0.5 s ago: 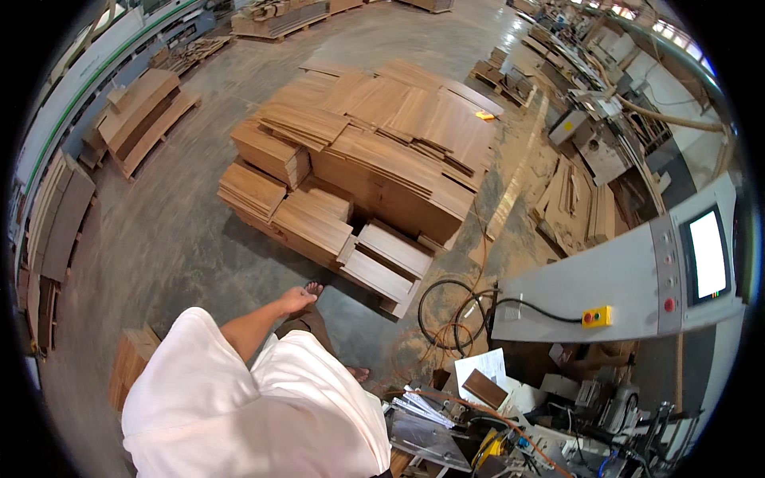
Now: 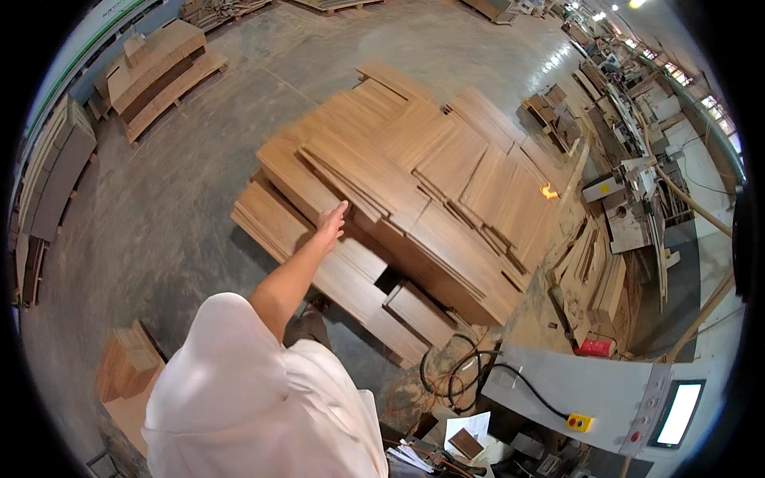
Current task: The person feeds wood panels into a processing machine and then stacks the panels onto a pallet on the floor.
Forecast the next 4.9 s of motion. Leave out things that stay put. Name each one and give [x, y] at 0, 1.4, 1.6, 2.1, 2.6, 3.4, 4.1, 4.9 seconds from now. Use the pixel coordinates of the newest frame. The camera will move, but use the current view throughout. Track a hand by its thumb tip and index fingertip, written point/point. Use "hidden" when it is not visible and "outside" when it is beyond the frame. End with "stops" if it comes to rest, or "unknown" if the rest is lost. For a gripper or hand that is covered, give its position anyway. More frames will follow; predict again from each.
bunch of brown wood panels: [354, 180] [343, 192] [400, 227] [439, 306] [434, 316] [425, 316] [411, 431] outside
left hand: [349, 205]/[343, 213] [341, 200]/[339, 196] [379, 237]/[379, 226] [427, 297]/[428, 293] [423, 284]/[425, 294] [436, 283]/[441, 302] [457, 359]/[453, 374] [426, 464]/[434, 456]
right hand: outside [401, 391]/[406, 386] [424, 292]/[436, 286] [450, 334]/[452, 329] [450, 352]/[447, 339] [429, 356]/[430, 348] [389, 477]/[393, 457] outside

